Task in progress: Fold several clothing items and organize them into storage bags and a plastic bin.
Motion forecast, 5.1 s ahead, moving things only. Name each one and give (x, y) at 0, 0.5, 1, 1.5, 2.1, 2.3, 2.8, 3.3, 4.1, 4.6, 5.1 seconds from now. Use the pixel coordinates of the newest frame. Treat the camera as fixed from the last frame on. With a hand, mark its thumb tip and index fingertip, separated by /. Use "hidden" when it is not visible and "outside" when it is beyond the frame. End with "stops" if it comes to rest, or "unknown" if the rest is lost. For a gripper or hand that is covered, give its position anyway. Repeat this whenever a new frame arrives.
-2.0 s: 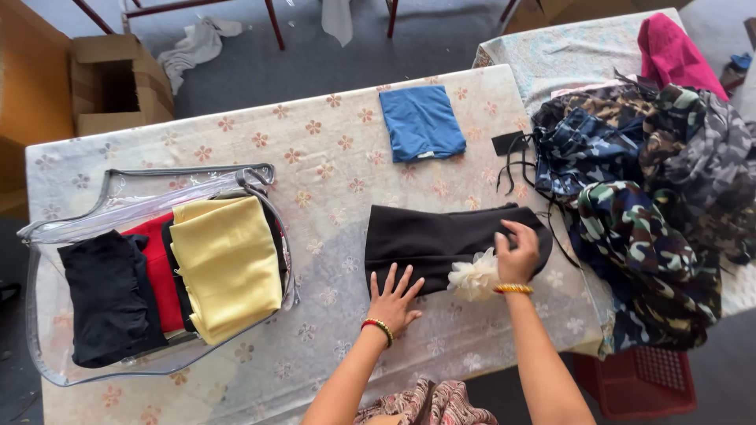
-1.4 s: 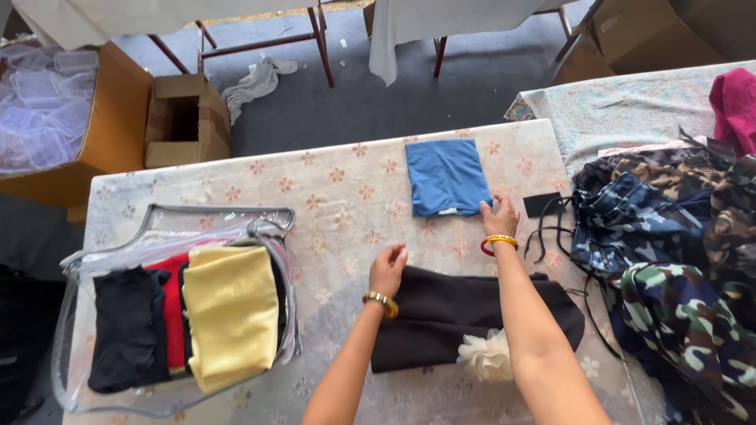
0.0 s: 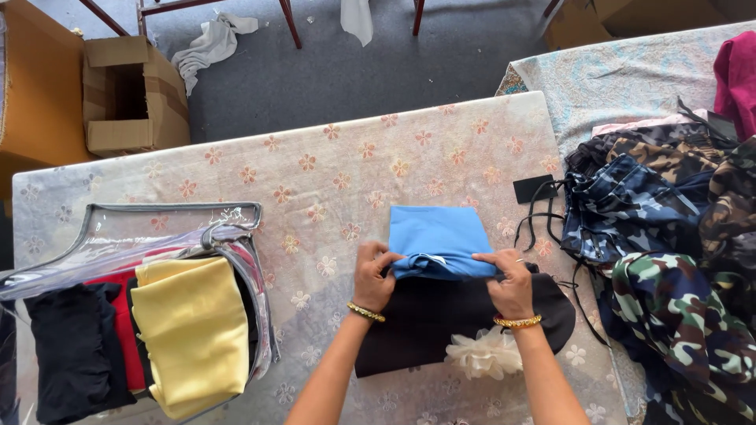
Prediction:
folded blue garment: (441, 244) (403, 339) (400, 334) (379, 373) (386, 356) (383, 358) (227, 404) (52, 357) (115, 324) (78, 333) (84, 326)
left hand: (390, 269)/(401, 257) (366, 377)/(376, 376) (363, 374)/(374, 371) (339, 401)/(343, 381) (359, 359)/(352, 338) (354, 370)/(347, 355) outside (19, 420)/outside (127, 362)/(128, 347) (110, 378)/(98, 351) (200, 422)/(206, 412)
right hand: (485, 273)/(475, 255) (462, 364)/(451, 355) (445, 370)/(433, 354) (429, 393)/(423, 377) (407, 351)/(412, 310) (406, 347)/(411, 322) (258, 361)/(254, 347) (62, 312)/(50, 292) (112, 312)/(101, 311) (81, 333)/(56, 325) (410, 330)/(404, 329)

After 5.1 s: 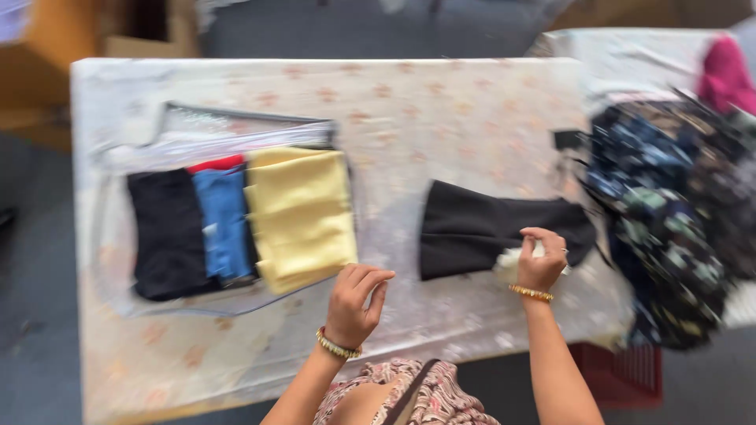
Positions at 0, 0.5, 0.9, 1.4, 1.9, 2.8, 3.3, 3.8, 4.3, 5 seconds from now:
black dress with white flower: (502, 231) (504, 238) (527, 237) (401, 213) (274, 231) (270, 233) (264, 235) (272, 235) (272, 233) (347, 195)
left hand: (381, 284)/(388, 274) (448, 236)/(417, 219) (462, 247)/(449, 229) (275, 271)/(256, 246) (160, 271)/(130, 248) (231, 234)/(214, 202) (238, 284)/(239, 245) (254, 286)/(264, 238) (239, 269)/(249, 243) (316, 326)/(320, 265)
right hand: (527, 236)/(523, 234) (581, 246)/(592, 243) (579, 253)/(582, 252) (489, 240)/(496, 195) (345, 238)/(353, 216) (297, 252)/(302, 207) (338, 262)/(338, 246) (350, 274)/(370, 243) (298, 339)/(286, 333) (278, 259)/(272, 222)

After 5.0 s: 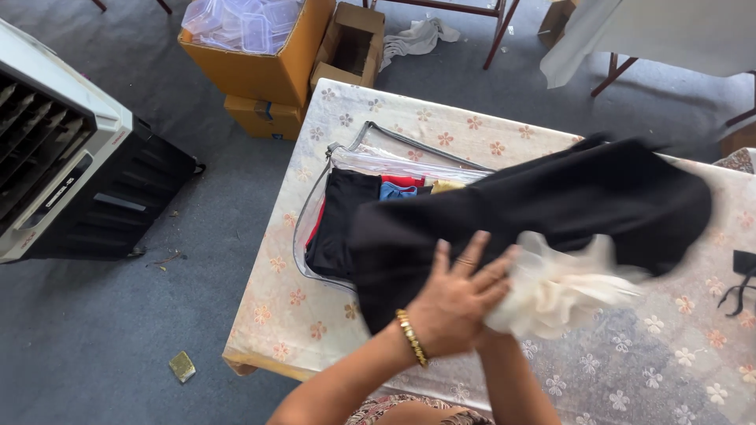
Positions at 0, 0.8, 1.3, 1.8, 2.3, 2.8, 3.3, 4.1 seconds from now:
black dress with white flower: (526, 230) (413, 237) (410, 234) (419, 238) (411, 238) (406, 238) (407, 236) (419, 242)
clear zippered storage bag: (402, 207) (402, 207) (402, 207) (402, 207) (402, 207) (406, 229) (406, 230) (421, 235)
left hand: (488, 331)/(508, 280) (360, 255)/(374, 237) (337, 227)/(313, 215) (353, 228)/(339, 206) (404, 234)/(396, 196) (497, 308)/(509, 269) (486, 305)/(510, 265) (474, 286)/(478, 241)
right hand: (456, 261)/(458, 229) (381, 254)/(375, 226) (442, 280)/(425, 257) (453, 295)/(458, 246) (465, 304)/(457, 255) (512, 285)/(512, 295) (509, 297)/(513, 310) (522, 274)/(539, 259)

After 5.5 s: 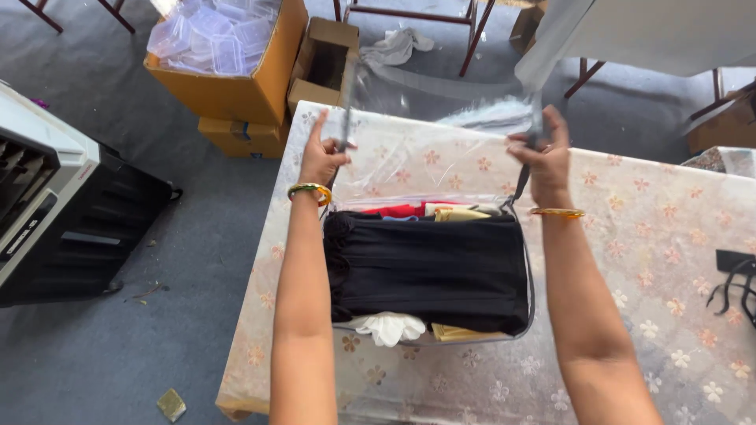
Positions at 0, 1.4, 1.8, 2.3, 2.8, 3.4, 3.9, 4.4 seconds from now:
black dress with white flower: (425, 272) (425, 272) (425, 272) (425, 272) (425, 272) (425, 272) (428, 276) (519, 298)
clear zippered storage bag: (428, 254) (433, 285) (421, 291) (426, 267) (428, 266) (417, 276) (427, 268) (518, 292)
left hand: (349, 158)/(324, 109) (327, 340)/(345, 314) (293, 323)/(310, 301) (356, 196)/(338, 189) (334, 187)/(339, 181) (285, 263)/(285, 247) (325, 261)/(322, 262) (416, 269)/(411, 271)
right hand: (512, 149)/(545, 110) (490, 345)/(484, 309) (416, 359)/(404, 333) (508, 196)/(529, 184) (513, 204)/(526, 188) (523, 287)/(527, 261) (534, 267)/(530, 266) (631, 310)/(630, 304)

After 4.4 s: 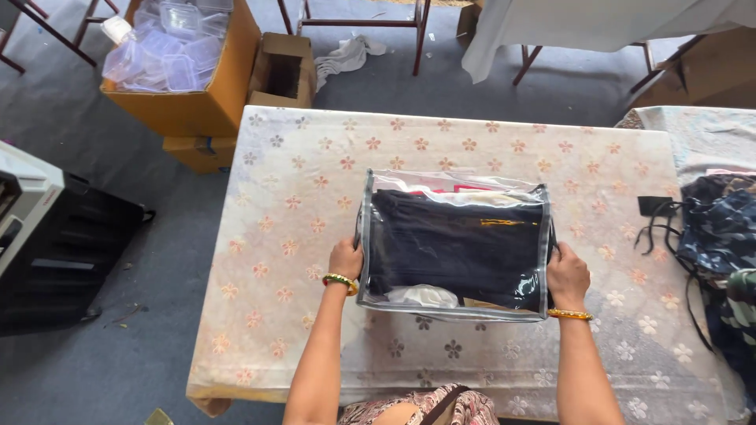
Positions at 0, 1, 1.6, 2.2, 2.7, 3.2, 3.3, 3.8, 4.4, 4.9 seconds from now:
clear zippered storage bag: (455, 246) (460, 237) (458, 249) (454, 245) (461, 249) (472, 249) (467, 248) (455, 246) (441, 246) (454, 241)
left hand: (363, 238)/(360, 243) (384, 225)/(370, 204) (432, 211)/(416, 180) (538, 184)/(542, 182) (545, 185)/(542, 186) (565, 237)/(580, 232) (567, 292)/(582, 287) (548, 304)/(549, 301) (540, 323)/(541, 314) (400, 273)/(418, 264)
right hand: (554, 248)/(555, 243) (384, 249)/(387, 212) (559, 198)/(556, 187) (560, 183)/(560, 183) (578, 211)/(573, 214) (581, 318)/(579, 314) (578, 317)/(575, 313) (540, 332)/(544, 332) (489, 333)/(491, 333) (420, 323)/(425, 322)

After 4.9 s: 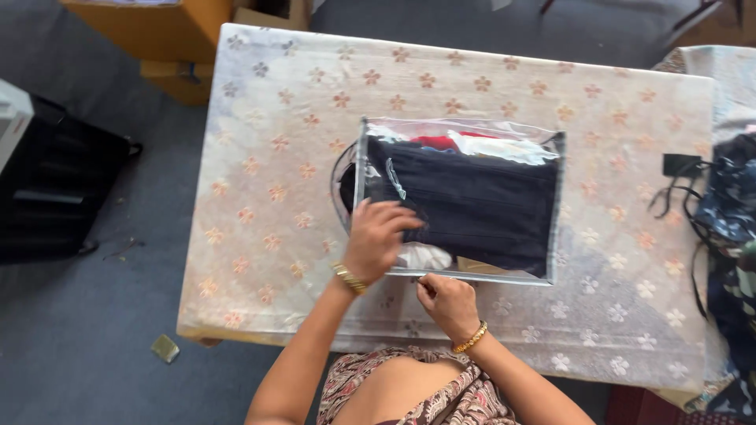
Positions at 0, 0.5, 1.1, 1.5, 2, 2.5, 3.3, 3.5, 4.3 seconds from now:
clear zippered storage bag: (457, 201) (449, 195) (454, 193) (457, 195) (448, 193) (441, 194) (438, 193) (435, 194) (445, 189)
left hand: (398, 236)/(417, 226) (360, 275)/(369, 261) (403, 280)/(401, 278) (425, 287)/(424, 280) (381, 273)/(376, 264) (379, 269)/(377, 265) (337, 250)/(329, 251) (339, 241)/(334, 242) (338, 248)/(334, 249)
right hand: (417, 285)/(423, 285) (409, 280)/(413, 279) (433, 283)/(436, 280) (427, 284)/(432, 280) (381, 276)/(389, 275) (383, 273)/(379, 252) (347, 254)/(348, 252) (347, 255)/(348, 254) (361, 249)/(350, 261)

